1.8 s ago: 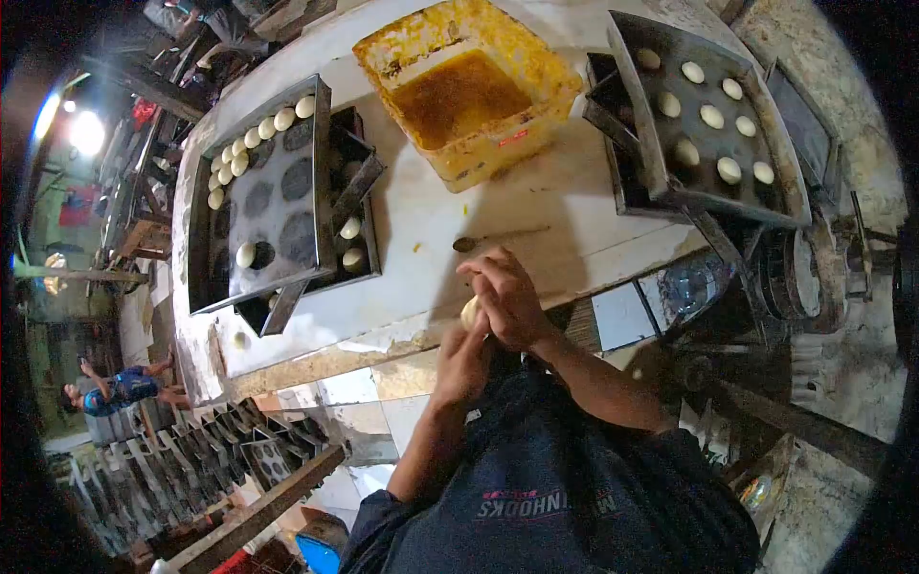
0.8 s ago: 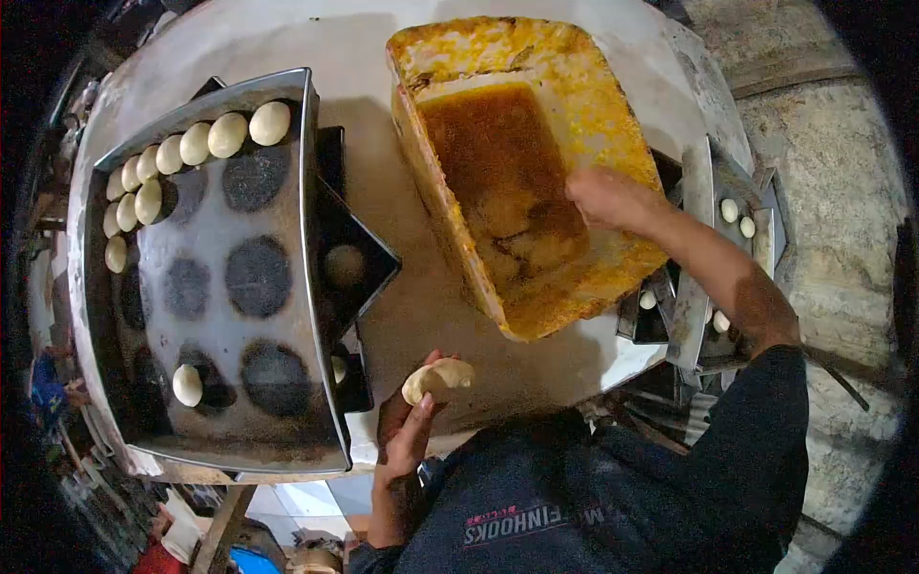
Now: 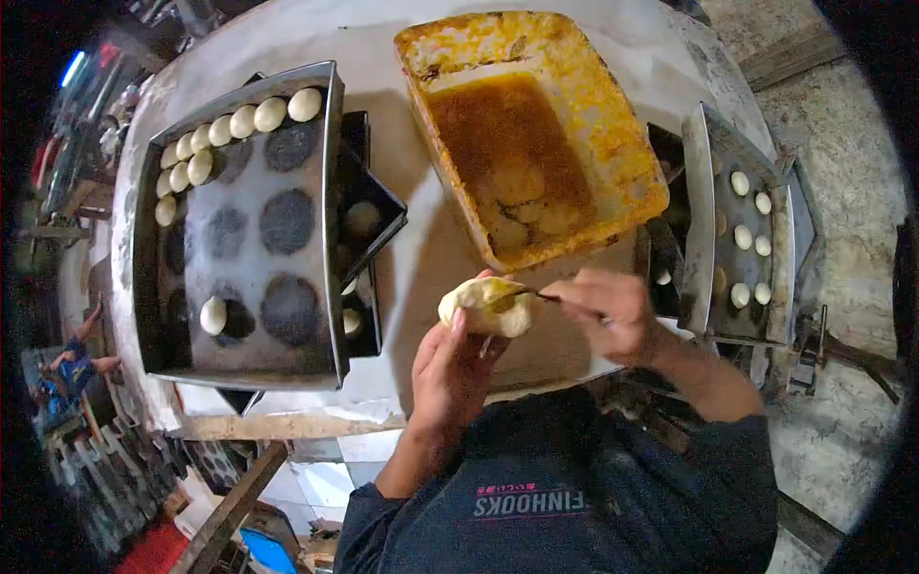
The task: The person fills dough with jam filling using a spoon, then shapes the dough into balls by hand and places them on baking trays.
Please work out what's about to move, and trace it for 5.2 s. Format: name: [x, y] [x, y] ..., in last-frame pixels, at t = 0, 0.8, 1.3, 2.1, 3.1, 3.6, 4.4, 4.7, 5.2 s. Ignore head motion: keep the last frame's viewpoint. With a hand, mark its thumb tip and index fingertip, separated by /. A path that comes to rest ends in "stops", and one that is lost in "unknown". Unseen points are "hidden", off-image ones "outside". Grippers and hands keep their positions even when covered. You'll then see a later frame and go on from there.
pale dough ball: [485, 307] [495, 377] [544, 491] [383, 508] [240, 354] [217, 228] stops
pale dough ball: [200, 166] [200, 166] [200, 166] [200, 166] [200, 166] [200, 166] [335, 390] [526, 393] [490, 383]
left hand: [456, 313]/[480, 280] [509, 440]/[509, 396] [580, 545]/[551, 513] outside/[359, 546] [228, 347]/[219, 341] [161, 336]/[145, 329] [297, 484]/[269, 451] [575, 484]/[556, 436] [506, 431]/[513, 394]
right hand: [569, 317]/[543, 294] [573, 396]/[557, 388] [616, 543]/[622, 532] outside [159, 404]/[144, 379] [185, 255]/[170, 218] [300, 513]/[273, 484] [576, 455]/[557, 439] [550, 308]/[554, 287]

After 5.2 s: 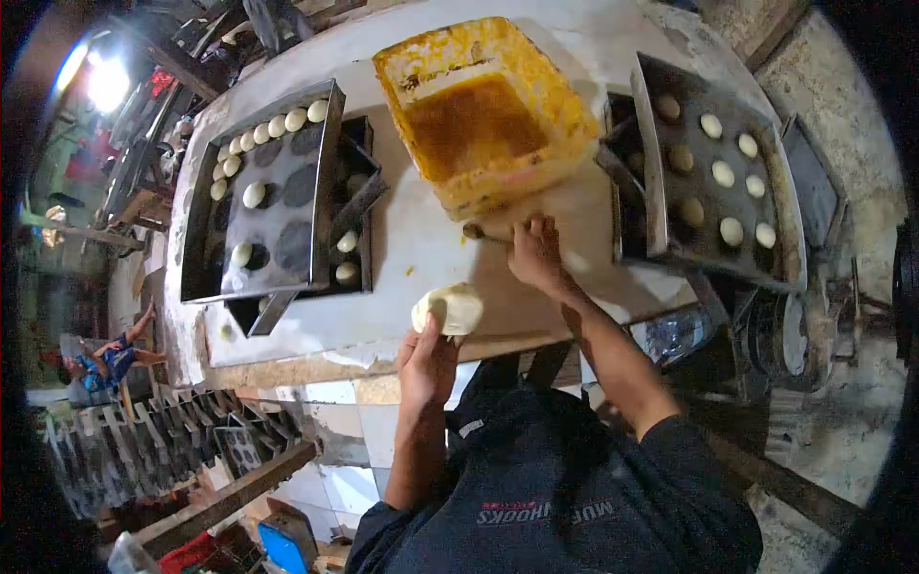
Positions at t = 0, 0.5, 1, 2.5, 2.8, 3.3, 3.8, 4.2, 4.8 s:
metal spoon: [497, 238] [491, 135] [513, 174] [485, 241] [488, 247] [493, 257] stops
pale dough ball: [448, 310] [390, 251] [381, 247] [401, 254] [438, 260] [494, 409] [342, 427] [209, 365] [252, 221]
left hand: [428, 317]/[447, 296] [366, 237]/[378, 223] [363, 240]/[373, 233] [373, 250]/[391, 236] [443, 267]/[421, 239] [509, 450]/[499, 409] [304, 478]/[324, 423] [194, 367]/[162, 312] [235, 254]/[233, 237]
right hand: [514, 250]/[516, 232] [498, 138]/[480, 134] [522, 165]/[528, 162] [503, 250]/[495, 237] [450, 257]/[449, 240] [529, 429]/[531, 392] [331, 433]/[319, 409] [187, 360]/[178, 344] [221, 213]/[223, 203]

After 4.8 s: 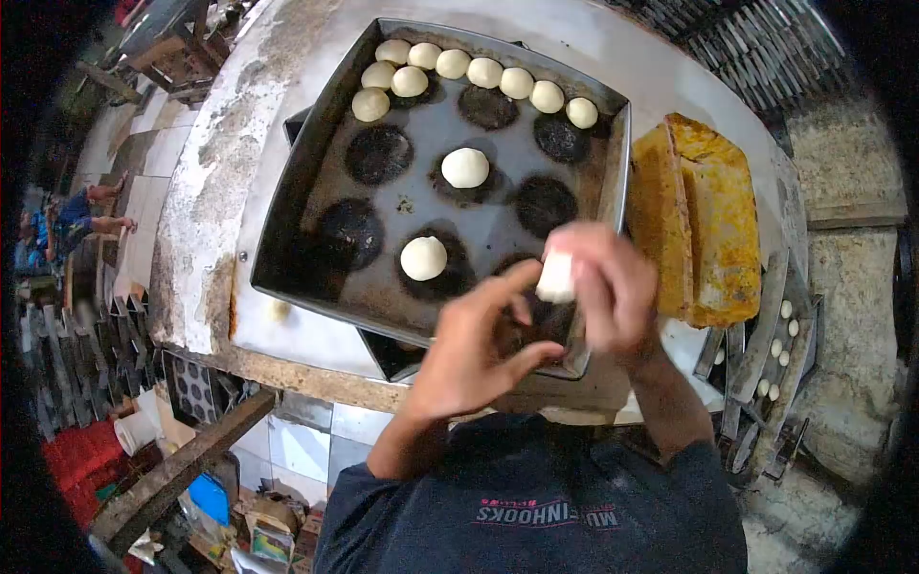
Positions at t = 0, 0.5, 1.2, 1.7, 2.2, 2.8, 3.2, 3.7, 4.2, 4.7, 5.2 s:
metal spoon: [638, 349] [638, 349] [638, 349] [638, 349] [631, 350] [674, 243] [688, 298] [680, 347] [639, 333] stops
pale dough ball: [557, 276] [543, 193] stops
pale dough ball: [370, 105] [370, 103] [678, 440] [673, 443] [637, 381] [620, 331] [627, 329] [669, 344] [629, 350] [678, 387] [678, 496]
left hand: [547, 338]/[532, 294] [384, 119]/[347, 132] [701, 485]/[710, 435] [695, 468]/[693, 451] [654, 398]/[653, 374] [640, 332]/[623, 307] [646, 331]/[631, 306] [691, 344]/[689, 325] [653, 367]/[647, 340] [704, 421]/[698, 391] [699, 522]/[707, 502]
right hand: [567, 266]/[563, 241] [537, 265]/[549, 195] [695, 486]/[718, 465] [715, 446]/[702, 437] [650, 352]/[656, 338] [689, 260]/[686, 259] [711, 296]/[707, 293] [708, 368]/[706, 348] [655, 351]/[656, 335] [713, 430]/[719, 414] [715, 514]/[726, 501]

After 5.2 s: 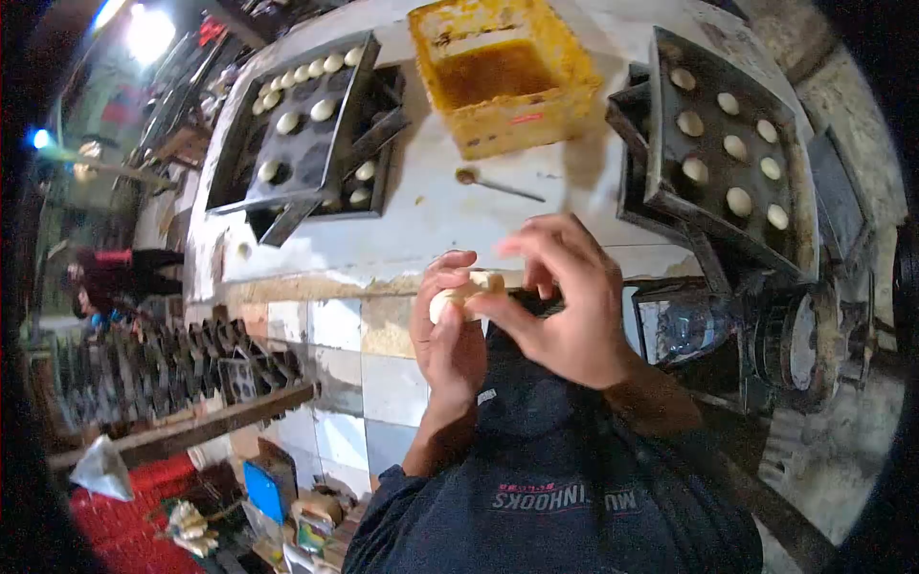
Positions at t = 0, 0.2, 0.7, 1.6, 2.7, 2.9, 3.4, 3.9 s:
pale dough ball: [462, 297] [440, 310] [300, 285] [299, 214] [309, 156] stops
pale dough ball: [271, 99] [271, 99] [271, 99] [271, 99] [366, 175] [413, 204] [486, 232] [435, 214]
left hand: [451, 313]/[461, 271] [442, 333]/[422, 298] [221, 304]/[248, 273] [260, 212]/[264, 200] [291, 157]/[255, 119] [354, 197]/[334, 140] [486, 219]/[493, 205] [387, 177]/[410, 168]
right hand: [487, 295]/[498, 261] [444, 332]/[439, 301] [249, 267]/[247, 241] [232, 189]/[234, 181] [313, 152]/[324, 139] [342, 206]/[333, 151] [498, 192]/[488, 191] [516, 194]/[523, 185]

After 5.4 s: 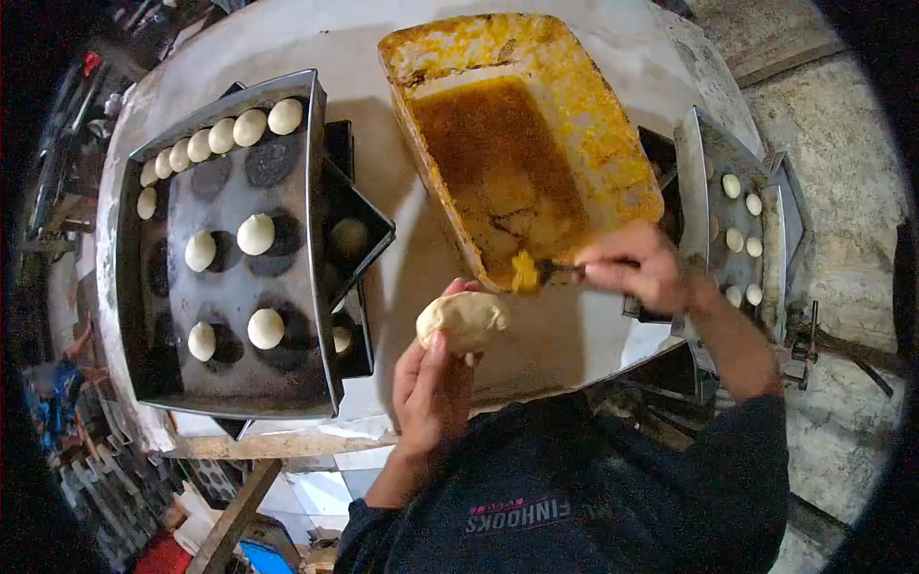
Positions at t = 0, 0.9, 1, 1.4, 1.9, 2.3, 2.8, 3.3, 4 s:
metal spoon: [560, 268] [506, 306] stops
pale dough ball: [462, 320] [467, 379] [490, 407] [576, 551] outside outside [183, 443] [159, 338] [159, 338]
clump of three dough balls: [250, 128] [250, 128] [250, 128] [250, 128] [250, 128] [250, 128] [250, 128] [250, 128] [231, 132]
left hand: [437, 333]/[455, 290] [475, 404]/[445, 369] [512, 421]/[463, 394] outside/[571, 545] outside outside/[225, 573] [192, 447]/[185, 435] [120, 401]/[105, 384] [148, 193]/[157, 204]
right hand: [591, 278]/[573, 265] [504, 389]/[495, 362] [519, 450]/[522, 420] [606, 560]/[607, 546] outside outside [166, 478]/[151, 470] [127, 315]/[110, 270] [187, 135]/[207, 129]

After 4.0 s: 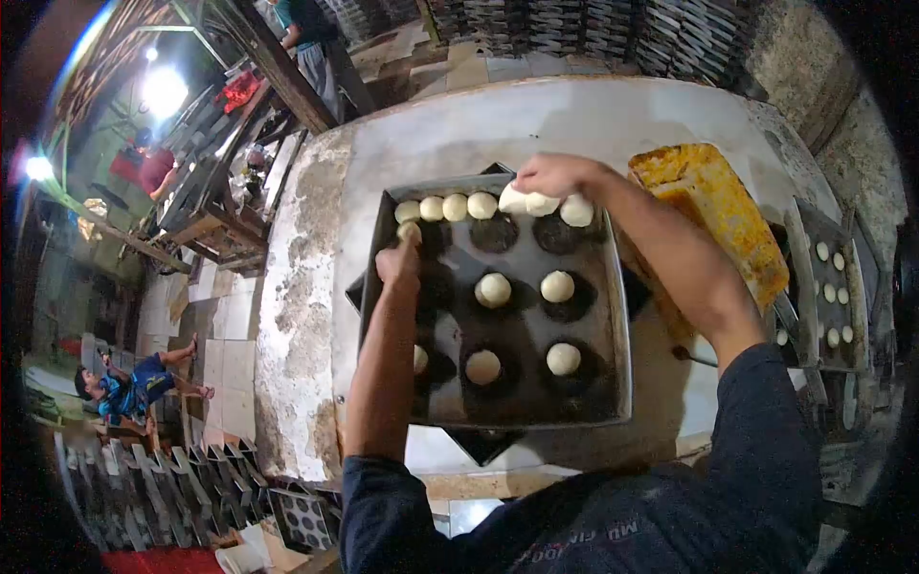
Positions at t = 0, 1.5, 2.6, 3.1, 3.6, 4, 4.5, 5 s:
metal spoon: [696, 359] [696, 359] [717, 255] [720, 300] [723, 352] [692, 359] [699, 360] [699, 360]
pale dough ball: [409, 232] [789, 468] [689, 347] [681, 345] [725, 346] [683, 388] [780, 465] [756, 531]
clump of three dough balls: [541, 202] [609, 430] stops
left hand: [413, 229]/[408, 244] [798, 476]/[794, 451] [682, 347]/[675, 333] [678, 350]/[671, 335] [711, 345]/[712, 329] [674, 393]/[668, 375] [778, 478]/[760, 447] [758, 529]/[748, 515]
right hand: [517, 191]/[522, 193] [789, 455]/[784, 446] [742, 259]/[729, 250] [736, 288]/[738, 284] [754, 349]/[740, 334] [709, 371]/[704, 358] [789, 464]/[797, 447] [762, 533]/[772, 519]

